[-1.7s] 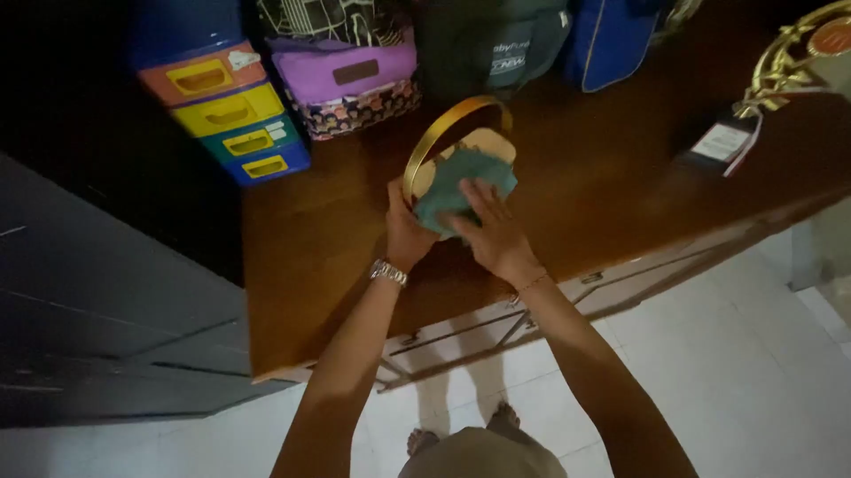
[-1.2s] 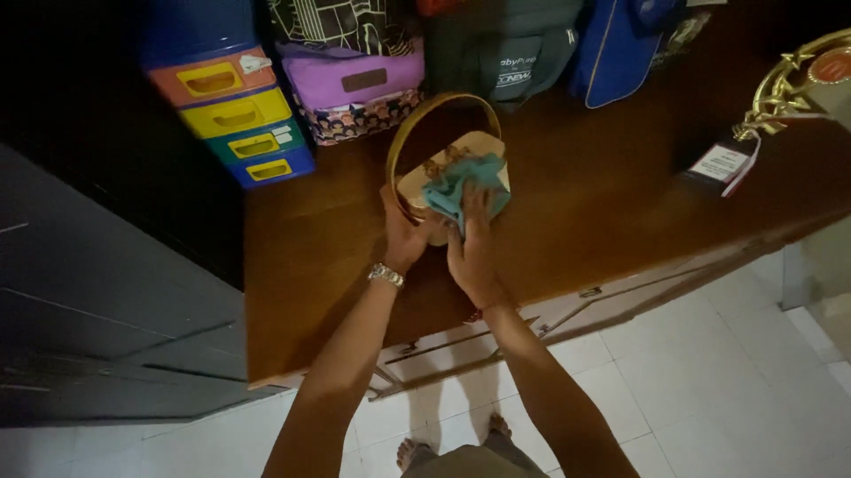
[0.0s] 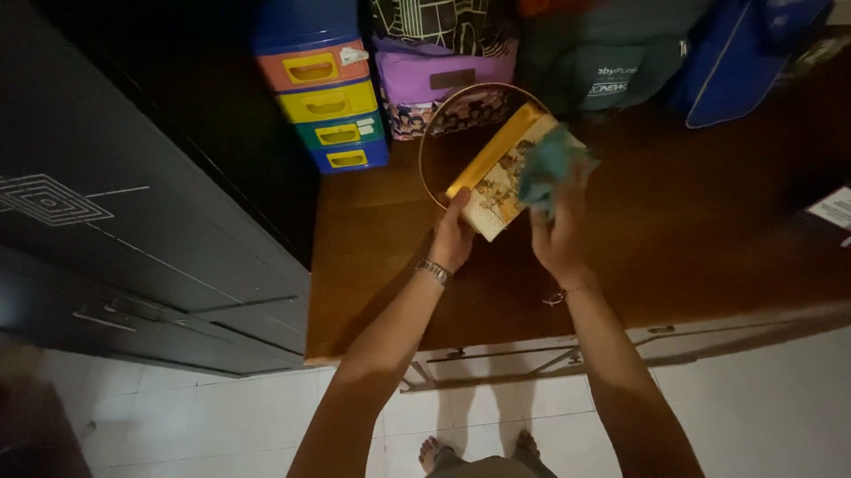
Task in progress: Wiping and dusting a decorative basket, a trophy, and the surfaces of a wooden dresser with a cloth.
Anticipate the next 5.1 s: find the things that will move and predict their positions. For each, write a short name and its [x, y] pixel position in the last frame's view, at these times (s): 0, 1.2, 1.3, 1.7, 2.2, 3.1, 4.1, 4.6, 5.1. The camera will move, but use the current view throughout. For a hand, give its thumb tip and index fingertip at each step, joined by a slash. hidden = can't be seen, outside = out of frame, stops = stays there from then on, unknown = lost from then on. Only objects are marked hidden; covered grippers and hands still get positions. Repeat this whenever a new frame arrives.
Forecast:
cream decorative basket with gold handle: [501, 175] [469, 131] [468, 132] [479, 129] [478, 158] [519, 227] [532, 194] [540, 242] [534, 216]
teal cleaning cloth: [549, 169] [463, 186] [462, 191] [478, 155] [523, 141] [595, 167] [673, 188] [530, 179] [552, 158]
left hand: [472, 190]/[466, 190] [418, 170]/[452, 164] [417, 172]/[452, 168] [425, 174]/[457, 174] [433, 178]/[465, 174] [474, 207]/[487, 172] [532, 245]/[510, 203] [546, 259]/[559, 240] [547, 257]/[556, 243]
right hand: [537, 199]/[535, 184] [466, 224]/[444, 205] [466, 227]/[447, 217] [478, 199]/[459, 175] [528, 188]/[512, 153] [563, 219]/[604, 163] [682, 183]/[674, 176] [528, 195]/[536, 202] [572, 170]/[567, 175]

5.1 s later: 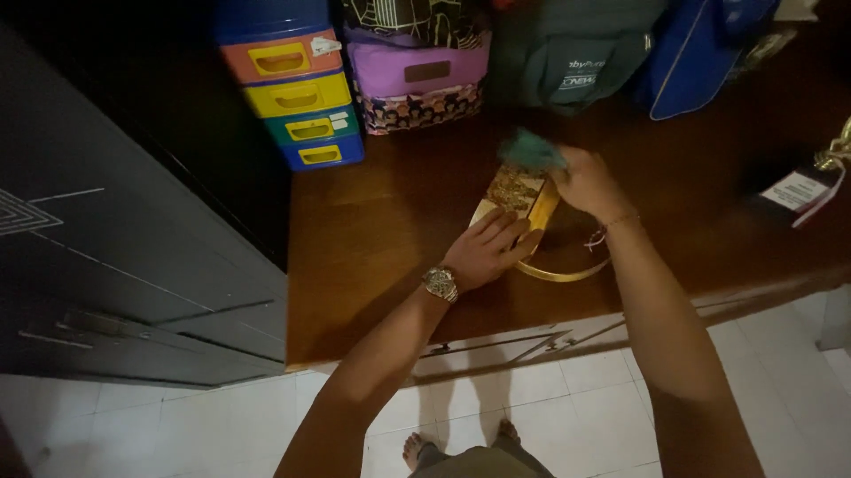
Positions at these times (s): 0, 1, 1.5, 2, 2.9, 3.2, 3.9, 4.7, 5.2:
cream decorative basket with gold handle: [519, 210] [499, 180] [499, 209] [495, 164] [449, 154] [473, 160] [502, 149] [360, 139] [408, 213]
teal cleaning cloth: [532, 151] [748, 194] [583, 172] [480, 210] [489, 178] [550, 160] [491, 243] [478, 170] [509, 191]
left hand: [533, 250]/[542, 235] [500, 223]/[450, 179] [472, 200]/[454, 186] [464, 186]/[452, 193] [401, 174]/[440, 165] [422, 186]/[449, 177] [481, 209]/[446, 167] [387, 196]/[289, 172] [416, 268]/[349, 211]
right hand: [551, 164]/[547, 169] [750, 227]/[764, 189] [555, 184]/[561, 191] [469, 253]/[454, 231] [477, 223]/[493, 179] [521, 162]/[524, 159] [499, 212]/[488, 220] [482, 163]/[479, 165] [480, 240]/[461, 180]

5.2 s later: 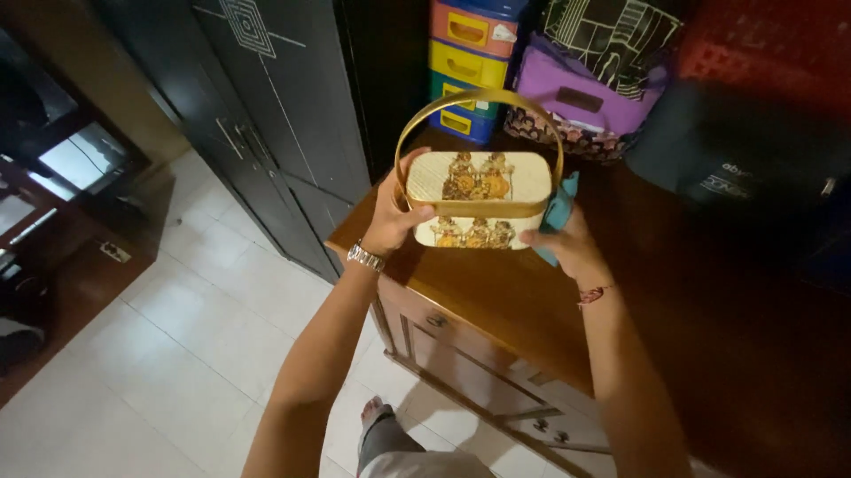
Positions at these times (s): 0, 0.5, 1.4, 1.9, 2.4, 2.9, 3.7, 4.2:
cream decorative basket with gold handle: [477, 194] [507, 35] outside outside outside outside outside hidden
teal cleaning cloth: [558, 215] [581, 87] [564, 11] [600, 121] outside outside [774, 303] [541, 152]
gold trophy with black base: outside outside outside outside outside outside [683, 241] [458, 194]
left hand: [436, 211]/[423, 146] [456, 52]/outside [494, 26]/outside [551, 51]/outside [777, 329]/[831, 286] outside [655, 310]/[666, 249] [450, 253]/[447, 198]
right hand: [506, 236]/[526, 184] [538, 83]/[586, 66] [546, 18]/[566, 8] [595, 124]/[607, 118] outside outside [810, 330]/[789, 309] [563, 150]/[541, 135]

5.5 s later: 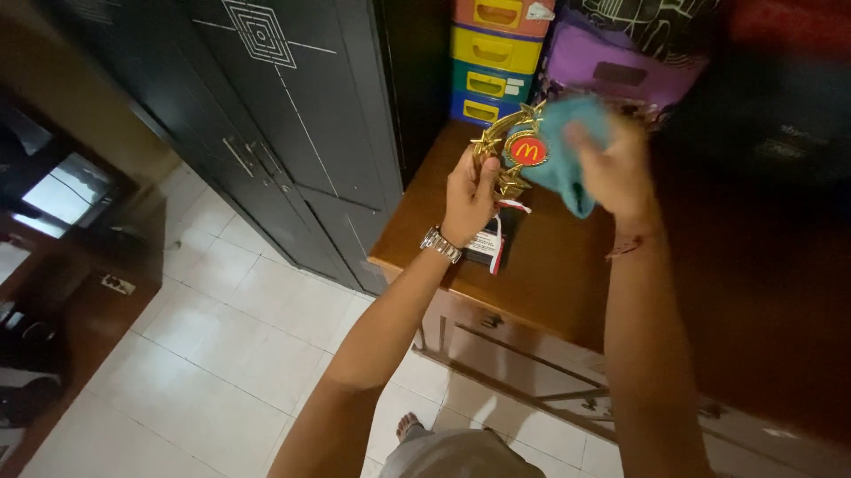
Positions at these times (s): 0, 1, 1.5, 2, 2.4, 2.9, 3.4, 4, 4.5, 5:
teal cleaning cloth: [572, 146] [558, 109] [567, 155] [546, 174] [584, 188] [504, 167] [553, 226] [511, 236] [467, 211] [500, 239]
gold trophy with black base: [505, 186] [496, 192] [502, 190] [503, 182] [504, 185] [498, 248] [505, 183] [510, 171] [515, 164] [517, 170]
left hand: [489, 158]/[492, 170] [494, 167]/[489, 181] [500, 169]/[486, 183] [497, 203]/[494, 213] [498, 202]/[500, 200] [495, 213]/[499, 205] [494, 208]/[501, 205] [507, 247]/[491, 198] [489, 200]/[489, 183] [495, 244]/[486, 202]
right hand: [560, 126]/[562, 127] [584, 99]/[594, 78] [575, 128]/[576, 132] [509, 185]/[549, 209] [556, 169]/[590, 159] [494, 209]/[466, 167] [540, 251]/[553, 216] [506, 252]/[510, 225] [460, 224]/[461, 195] [497, 267]/[489, 224]

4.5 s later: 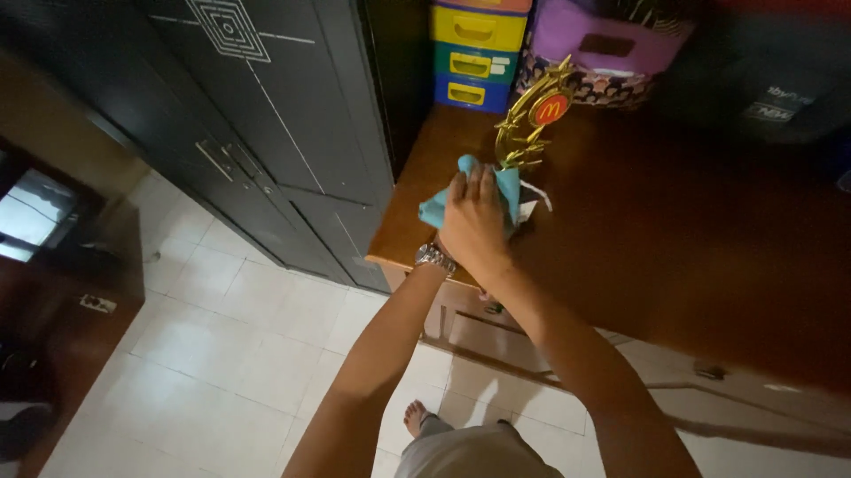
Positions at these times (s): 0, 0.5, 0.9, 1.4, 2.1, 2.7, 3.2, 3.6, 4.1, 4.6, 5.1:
teal cleaning cloth: [472, 197] [507, 222] [558, 191] [542, 213] [536, 203] [534, 235] [490, 218] [504, 214] [516, 226] [522, 235] [526, 235]
gold trophy with black base: [521, 143] [520, 148] [515, 156] [510, 158] [506, 167] [506, 157] [460, 148] [469, 153] [471, 152] [483, 156] [489, 159]
left hand: [490, 183]/[488, 165] [498, 227]/[486, 185] [501, 236]/[495, 184] [521, 234]/[483, 182] [505, 231]/[487, 183] [506, 227]/[486, 181] [459, 172]/[459, 189] [479, 183]/[467, 191] [474, 185]/[463, 193] [485, 206]/[465, 177] [495, 204]/[471, 176]
right hand: [465, 211]/[464, 180] [505, 250]/[495, 207] [566, 201]/[562, 177] [521, 196]/[525, 184] [521, 201]/[534, 210] [529, 230]/[547, 213] [490, 250]/[474, 206] [512, 238]/[510, 185] [523, 246]/[519, 226] [524, 252]/[510, 228] [526, 253]/[512, 233]

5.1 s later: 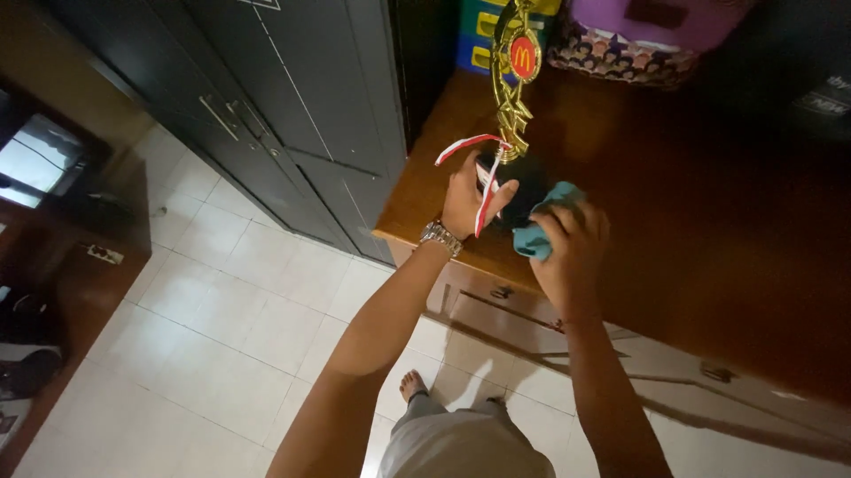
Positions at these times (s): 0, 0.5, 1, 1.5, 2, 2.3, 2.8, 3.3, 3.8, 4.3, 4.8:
teal cleaning cloth: [545, 222] [574, 219] [523, 230] [523, 228] [568, 212] [525, 223] [587, 229] [556, 238] [534, 271] [575, 235] [546, 260]
gold trophy with black base: [512, 135] [514, 135] [514, 138] [517, 136] [507, 145] [496, 141] [522, 147] [499, 132] [526, 157] stops
left hand: [514, 185]/[491, 153] [517, 188]/[491, 155] [516, 189]/[490, 155] [519, 191]/[495, 158] [495, 188]/[496, 156] [481, 182]/[479, 149] [507, 187]/[502, 154] [478, 150]/[483, 146] [518, 231]/[516, 160] stops
right hand: [542, 240]/[531, 218] [579, 226]/[576, 202] [523, 252]/[510, 223] [527, 256]/[514, 224] [552, 209]/[552, 213] [503, 231]/[536, 210] [582, 213]/[595, 206] [556, 244]/[564, 214] [541, 281]/[522, 256] [580, 246]/[581, 215] [550, 269]/[541, 244]

